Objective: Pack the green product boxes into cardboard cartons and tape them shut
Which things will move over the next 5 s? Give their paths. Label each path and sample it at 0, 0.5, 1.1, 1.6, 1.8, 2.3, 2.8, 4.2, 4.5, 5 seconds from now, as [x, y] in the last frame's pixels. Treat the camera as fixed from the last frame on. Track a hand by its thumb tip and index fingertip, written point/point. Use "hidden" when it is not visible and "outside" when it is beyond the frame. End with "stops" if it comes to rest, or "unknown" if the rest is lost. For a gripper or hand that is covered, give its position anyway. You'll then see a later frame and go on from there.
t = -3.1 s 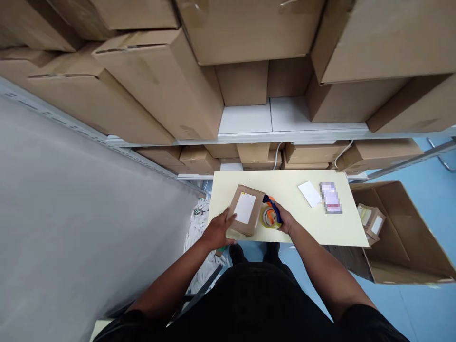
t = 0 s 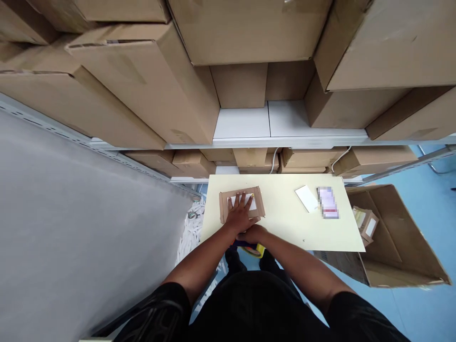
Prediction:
small brown cardboard carton: [242, 204] [244, 204] [244, 204] [245, 220] [245, 220] [246, 221] [246, 221] [273, 227] [271, 223] [254, 219]
orange and blue tape dispenser: [251, 247] [287, 217] [291, 211] stops
left hand: [258, 217]/[252, 196] [225, 225]/[216, 211] [231, 225]/[225, 210] [229, 221]/[227, 219] [221, 223]/[222, 219] [213, 250]/[216, 251] [222, 243]/[223, 239] [248, 224]/[244, 205] [250, 226]/[244, 212] [236, 217]/[231, 206]
right hand: [239, 232]/[247, 231] [289, 224]/[292, 227] [264, 216]/[266, 217] [263, 213]/[268, 219] [269, 220]/[269, 226] [281, 242]/[282, 245] [285, 224]/[286, 222] unknown

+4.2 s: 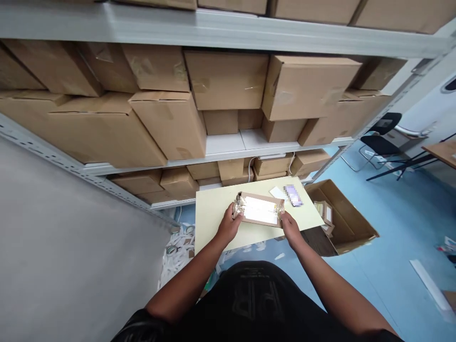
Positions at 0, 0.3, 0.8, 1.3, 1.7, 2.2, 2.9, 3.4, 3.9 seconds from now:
small brown cardboard carton: [259, 210] [258, 212] [244, 214] [245, 211] stops
white shipping label: [278, 193] [278, 193] [278, 193] [278, 193] [278, 193] [278, 190] [270, 187] [262, 175] [277, 175]
left hand: [241, 213]/[235, 202] [242, 218]/[235, 210] [228, 217]/[223, 210] [282, 201]/[279, 201] [285, 200]/[283, 200] [284, 198]/[281, 200] [266, 185]/[266, 188] [256, 175]/[256, 181] [268, 180]/[266, 182]

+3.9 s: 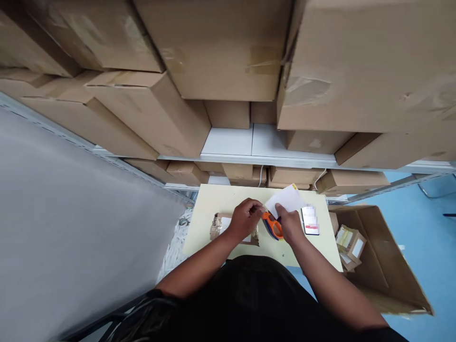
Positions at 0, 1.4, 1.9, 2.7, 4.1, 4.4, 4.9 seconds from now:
white shipping label: [285, 201] [256, 219] [247, 214] [226, 232] [236, 229] stops
left hand: [265, 209]/[264, 209] [230, 237]/[228, 239] [233, 233]/[233, 236] [178, 247]/[179, 250] [224, 231]/[230, 221] [224, 231]/[230, 221] [214, 230]/[215, 221]
right hand: [276, 203]/[274, 206] [240, 227]/[244, 225] [247, 223]/[251, 218] [238, 224]/[240, 230] [247, 235]/[244, 227] [246, 234]/[243, 226] [255, 235]/[256, 230]

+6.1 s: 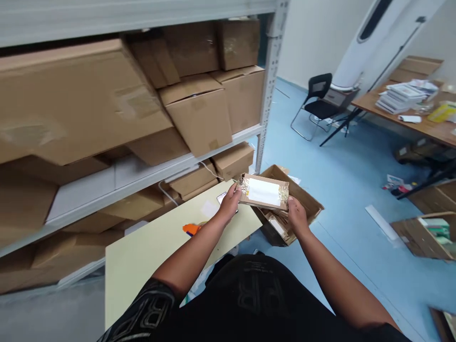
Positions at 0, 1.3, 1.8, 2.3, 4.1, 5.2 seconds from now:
green product box: outside outside outside outside outside [134, 293]
right hand: [288, 197]/[283, 196] [287, 210]/[285, 208] unknown

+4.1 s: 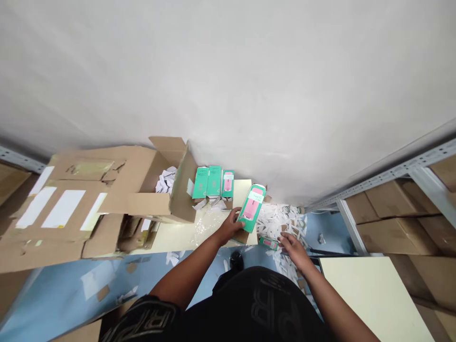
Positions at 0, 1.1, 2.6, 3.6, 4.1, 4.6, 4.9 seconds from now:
green product box: [252, 208] outside [394, 337] [385, 324] [350, 317] stops
left hand: [246, 223]/[243, 210] outside/[424, 341] [426, 337]/[428, 341] outside outside outside outside
right hand: [281, 237]/[279, 235] outside/[409, 336] outside outside outside outside outside

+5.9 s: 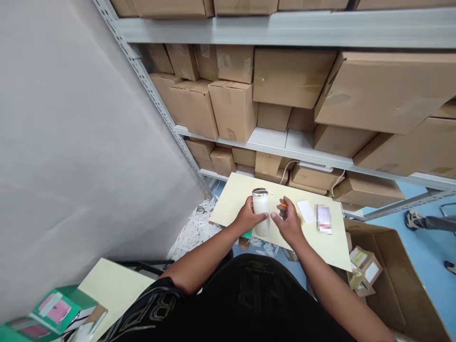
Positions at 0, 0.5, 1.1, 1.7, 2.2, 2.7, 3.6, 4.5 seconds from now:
green product box: [247, 234] [247, 217] [252, 205] [248, 202] [245, 201] [246, 198] [252, 202] [258, 205]
white tumbler with shiny lid: [261, 211] [274, 216] [274, 220] [261, 202] [257, 195] [254, 194] [254, 204] [258, 206]
left hand: [270, 215]/[261, 200] [243, 240]/[253, 223] [255, 213]/[253, 209] [248, 210]/[247, 209] [246, 208]/[245, 203] [247, 202]/[245, 202] [250, 203]/[249, 206] [253, 208]/[251, 206]
right hand: [269, 213]/[278, 199] [275, 207]/[281, 203] [282, 213]/[287, 208] [260, 207]/[270, 197] [256, 200]/[266, 190] [254, 201]/[260, 189] [252, 209]/[256, 199] [261, 220]/[261, 221]

